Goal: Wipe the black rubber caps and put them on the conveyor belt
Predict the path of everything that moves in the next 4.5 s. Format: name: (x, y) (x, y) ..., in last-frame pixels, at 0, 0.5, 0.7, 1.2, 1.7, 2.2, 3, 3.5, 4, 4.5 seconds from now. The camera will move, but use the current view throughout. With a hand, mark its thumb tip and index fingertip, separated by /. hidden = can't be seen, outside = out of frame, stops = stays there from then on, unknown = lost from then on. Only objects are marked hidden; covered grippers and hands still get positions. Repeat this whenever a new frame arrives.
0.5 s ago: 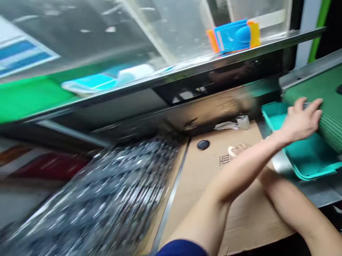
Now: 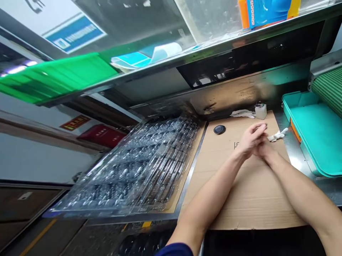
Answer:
black rubber cap: (275, 125) (231, 143) (231, 140) (230, 147) (241, 142) (237, 144) (234, 150) (235, 150) (228, 140) (229, 144)
cream half-round sponge: hidden (205, 151) (194, 154) (218, 143) (219, 150) (219, 145) (215, 155) (216, 153) (225, 146) (223, 151)
twisted white cloth: (278, 135) (278, 135) (278, 135) (278, 135) (278, 135) (278, 135) (278, 135) (278, 135) (278, 135) (266, 140)
left hand: (267, 126)/(267, 124) (236, 149)/(228, 129) (227, 139)/(227, 131) (231, 139)/(238, 134) (232, 139)/(238, 137) (232, 138)/(237, 137) (234, 139)/(238, 139) (232, 140)/(238, 139) (223, 136)/(233, 135) (223, 137)/(236, 141)
right hand: (249, 142)/(248, 140) (237, 146)/(236, 141) (236, 148)/(235, 142) (232, 147)/(232, 140) (234, 148)/(235, 141) (242, 143)/(243, 132) (240, 144)/(239, 139) (240, 142)/(242, 133) (250, 134)/(252, 132) unknown

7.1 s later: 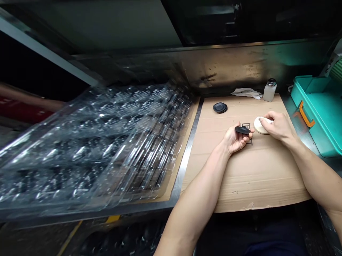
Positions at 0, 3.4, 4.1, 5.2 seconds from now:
black rubber cap: (243, 130) (264, 223) (252, 208) (254, 209)
small stack of black rubber caps: (220, 107) (265, 229) hidden hidden
left hand: (240, 123)/(253, 129) (264, 220)/(270, 218) (258, 215)/(255, 202) (261, 216)/(257, 202)
right hand: (261, 119)/(262, 121) (329, 237)/(321, 222) (278, 251)/outside (336, 241)/(335, 236)

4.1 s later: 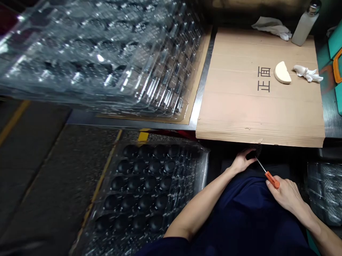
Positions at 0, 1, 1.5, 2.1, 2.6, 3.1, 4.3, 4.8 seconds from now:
black rubber cap: (253, 154) (255, 154) (248, 108) (241, 99) (243, 98) (225, 90) (258, 62) (255, 72)
small stack of black rubber caps: hidden hidden (250, 110) (247, 101) stops
cream half-round sponge: (282, 73) (282, 73) (282, 73) (282, 73) (282, 73) (280, 73) (271, 58) (260, 65)
orange air blow gun: (273, 180) (335, 187) outside hidden hidden hidden hidden hidden
left hand: (257, 158)/(256, 150) (261, 158)/(258, 151) (256, 114)/(255, 97) (249, 113)/(237, 82) (253, 108)/(240, 77) (241, 93)/(224, 80) (253, 56)/(261, 54) (256, 58)/(265, 59)
right hand: (269, 180)/(272, 186) (321, 178)/(320, 177) outside (318, 154)/(320, 155) (293, 164)/(293, 162) (273, 73)/(283, 68) (271, 52)/(279, 41) (259, 64)/(272, 46)

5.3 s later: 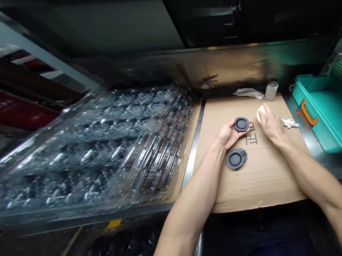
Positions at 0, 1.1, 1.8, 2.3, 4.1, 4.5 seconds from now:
black rubber cap: (242, 124) (243, 126) (239, 127) (231, 160) hidden hidden
cream half-round sponge: (261, 114) (266, 113) (260, 120) (259, 121) (264, 123) (264, 123)
left hand: (235, 117)/(248, 118) (238, 118)/(247, 123) (235, 117)/(243, 119) (233, 162)/(228, 157) (112, 91)/(86, 83) (138, 94)/(118, 86)
right hand: (261, 112)/(265, 103) (264, 115)/(263, 114) (261, 117)/(261, 114) (258, 121)/(255, 119) (246, 136)/(244, 137) (247, 136)/(244, 137)

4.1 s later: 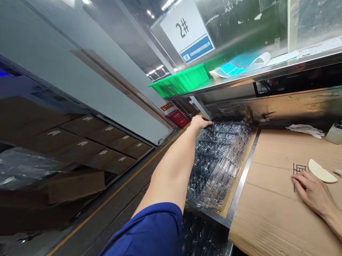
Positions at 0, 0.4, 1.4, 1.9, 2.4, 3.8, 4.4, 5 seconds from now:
cream half-round sponge: (322, 171) (322, 171) (322, 171) (322, 171) (322, 171) (313, 168) (308, 174) (315, 178)
black rubber cap: hidden hidden outside outside outside (294, 165) (294, 166) (287, 165)
left hand: (214, 123)/(206, 119) (224, 126)/(216, 121) (275, 129)/(270, 125) outside outside (287, 155)/(301, 159) (291, 158)/(301, 160) (276, 154)/(300, 163)

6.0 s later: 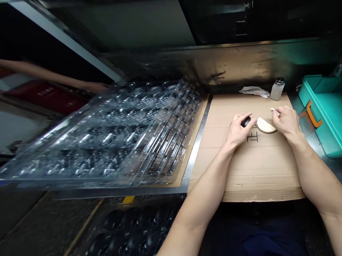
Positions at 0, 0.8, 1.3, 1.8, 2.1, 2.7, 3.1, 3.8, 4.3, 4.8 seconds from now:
cream half-round sponge: (265, 126) (265, 125) (265, 120) (265, 116) (265, 112) (246, 124) (246, 122) (254, 127) (259, 122) (262, 126)
twisted white cloth: (274, 111) (282, 119) (286, 124) (286, 124) (286, 124) (286, 124) (286, 124) (286, 124) (286, 124) (266, 115)
black rubber cap: (246, 122) (243, 133) (226, 148) (226, 148) (226, 148) (226, 148) (226, 148) (226, 148) (226, 148) hidden
black rubber cap: hidden hidden outside outside (248, 122) (248, 120) (247, 122) (247, 126) (240, 118) (242, 122)
left hand: (254, 116)/(251, 114) (249, 123)/(241, 132) (318, 96)/(310, 88) outside (249, 119)/(247, 118) (243, 117)/(250, 118) (241, 117)/(247, 119) (242, 116)/(251, 119) (231, 112)/(245, 112) (235, 115)/(252, 120)
right hand: (274, 113)/(273, 114) (266, 118)/(267, 115) (253, 130)/(254, 125) unknown

